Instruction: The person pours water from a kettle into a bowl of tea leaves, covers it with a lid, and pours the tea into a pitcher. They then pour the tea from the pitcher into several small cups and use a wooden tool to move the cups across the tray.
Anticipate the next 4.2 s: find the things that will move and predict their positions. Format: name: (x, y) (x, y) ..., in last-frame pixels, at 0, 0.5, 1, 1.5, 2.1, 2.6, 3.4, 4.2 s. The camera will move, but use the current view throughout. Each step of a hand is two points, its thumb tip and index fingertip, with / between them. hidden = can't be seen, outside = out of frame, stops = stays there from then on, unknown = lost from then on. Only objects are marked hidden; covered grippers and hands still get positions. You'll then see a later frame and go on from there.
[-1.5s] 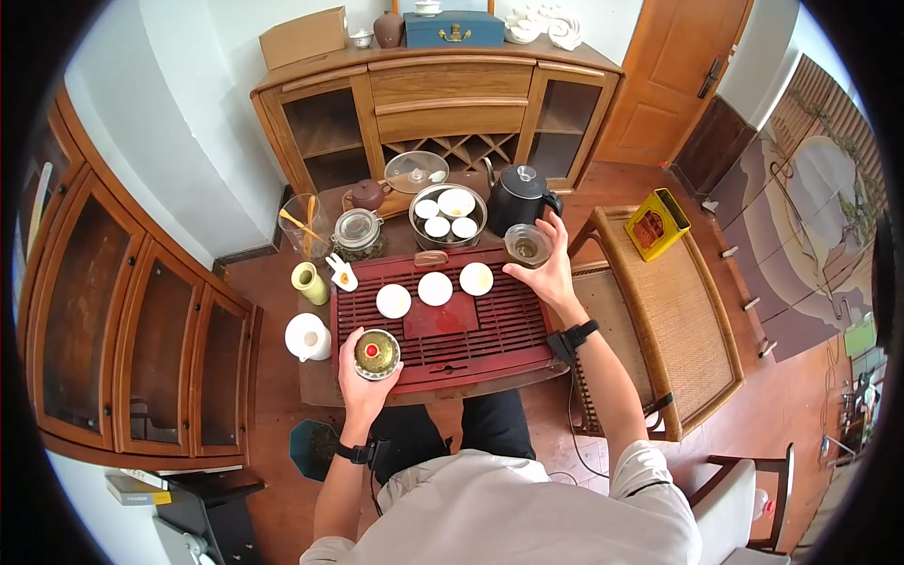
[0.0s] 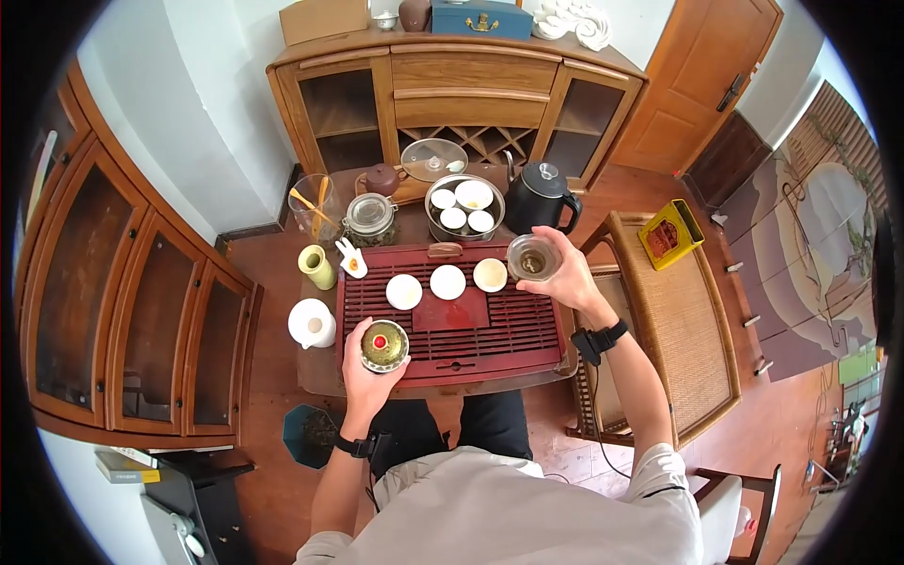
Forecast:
left hand: (406, 360)/(371, 320) (406, 361)/(370, 320) (405, 360)/(370, 321) (405, 360)/(370, 321) (405, 360)/(369, 321) (402, 356)/(351, 314) (444, 392)/(435, 400) (458, 355)/(441, 376)
right hand: (520, 286)/(535, 228) (518, 289)/(523, 234) (517, 287)/(521, 234) stops

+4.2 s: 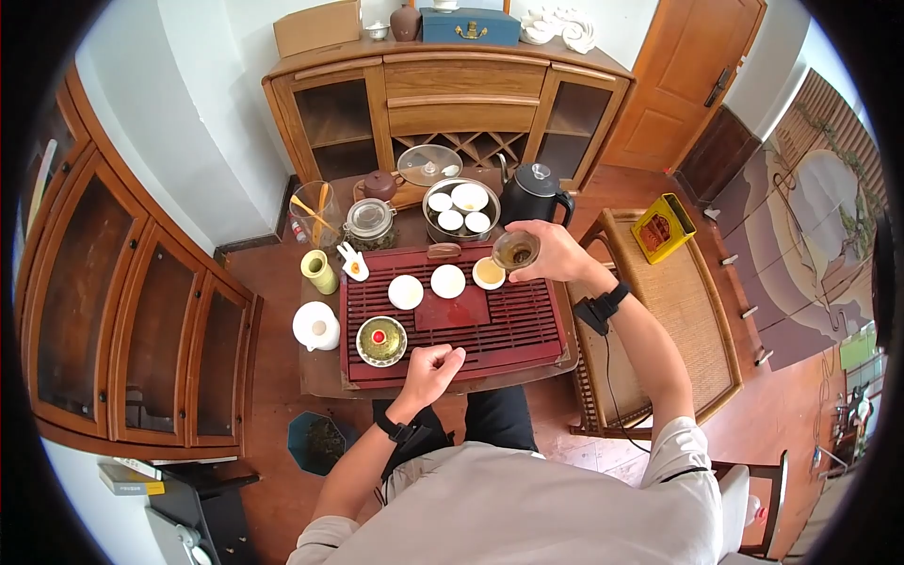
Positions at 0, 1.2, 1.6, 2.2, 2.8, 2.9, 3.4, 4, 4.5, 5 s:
glass tea pitcher: (517, 251) (517, 255) (518, 255) (520, 250) (481, 265) (480, 266) (470, 269) stops
right hand: (515, 279)/(511, 230) (517, 284)/(512, 233) (515, 282)/(514, 232) (511, 275)/(515, 226) (470, 289)/(480, 240) (468, 289)/(479, 240) (459, 291)/(472, 244) stops

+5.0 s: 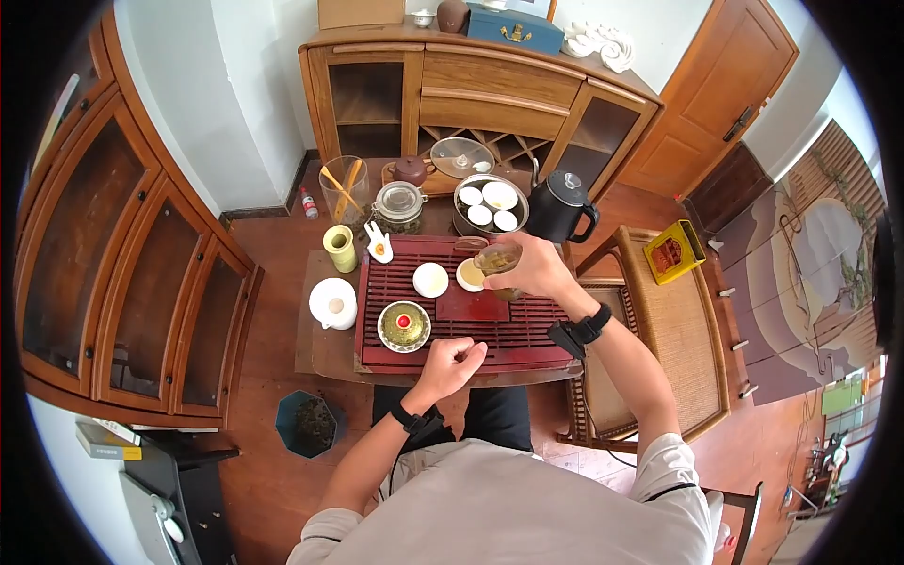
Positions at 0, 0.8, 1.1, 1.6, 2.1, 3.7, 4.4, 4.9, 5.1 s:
glass tea pitcher: (499, 264) (498, 264) (498, 263) (499, 262) (498, 259) hidden hidden (449, 273) (449, 273)

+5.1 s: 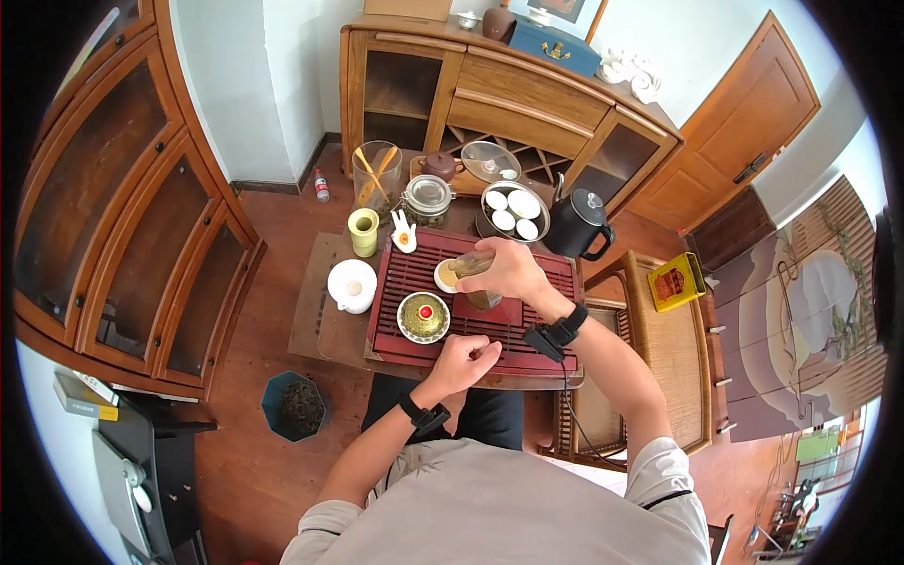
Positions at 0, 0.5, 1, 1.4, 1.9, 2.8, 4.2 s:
glass tea pitcher: (475, 271) (476, 270) (475, 270) (475, 270) (474, 269) (477, 270) (588, 277)

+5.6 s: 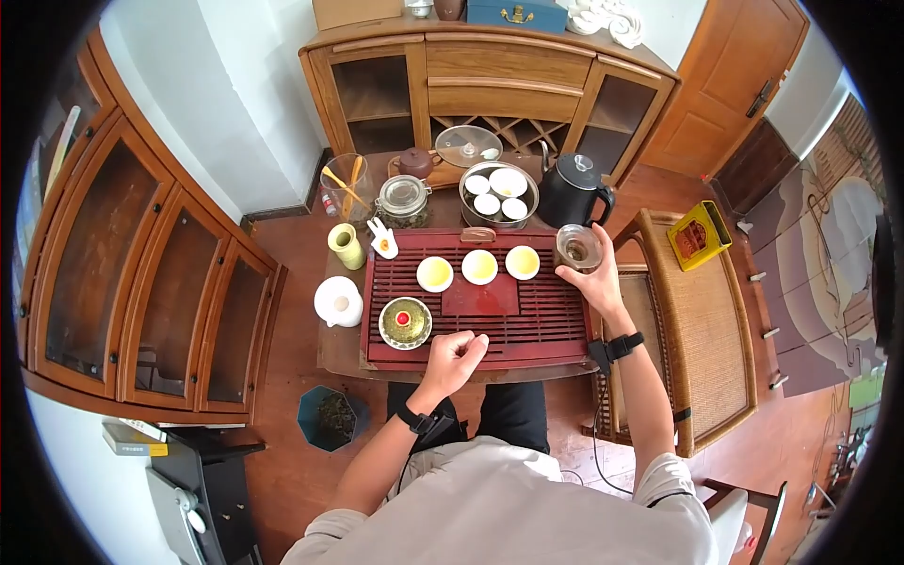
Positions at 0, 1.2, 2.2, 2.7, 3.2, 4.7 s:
glass tea pitcher: (576, 250) (579, 250) (578, 250) (578, 249) (579, 249) (570, 294)
right hand: (558, 270)/(594, 225) (560, 274)/(594, 219) (561, 270)/(588, 223) (563, 272)/(580, 221) (564, 271)/(575, 219) (574, 321)/(555, 271)

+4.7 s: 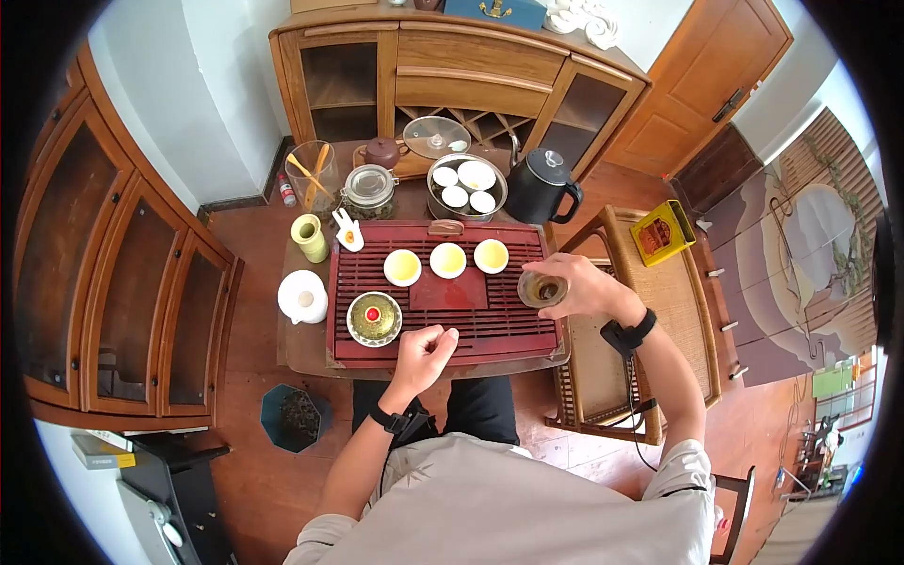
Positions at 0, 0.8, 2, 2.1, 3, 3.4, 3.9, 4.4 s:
right hand: (546, 315)/(527, 266) (546, 306)/(536, 249) (539, 315)/(520, 269) (539, 314)/(521, 269) (539, 312)/(525, 269) stops

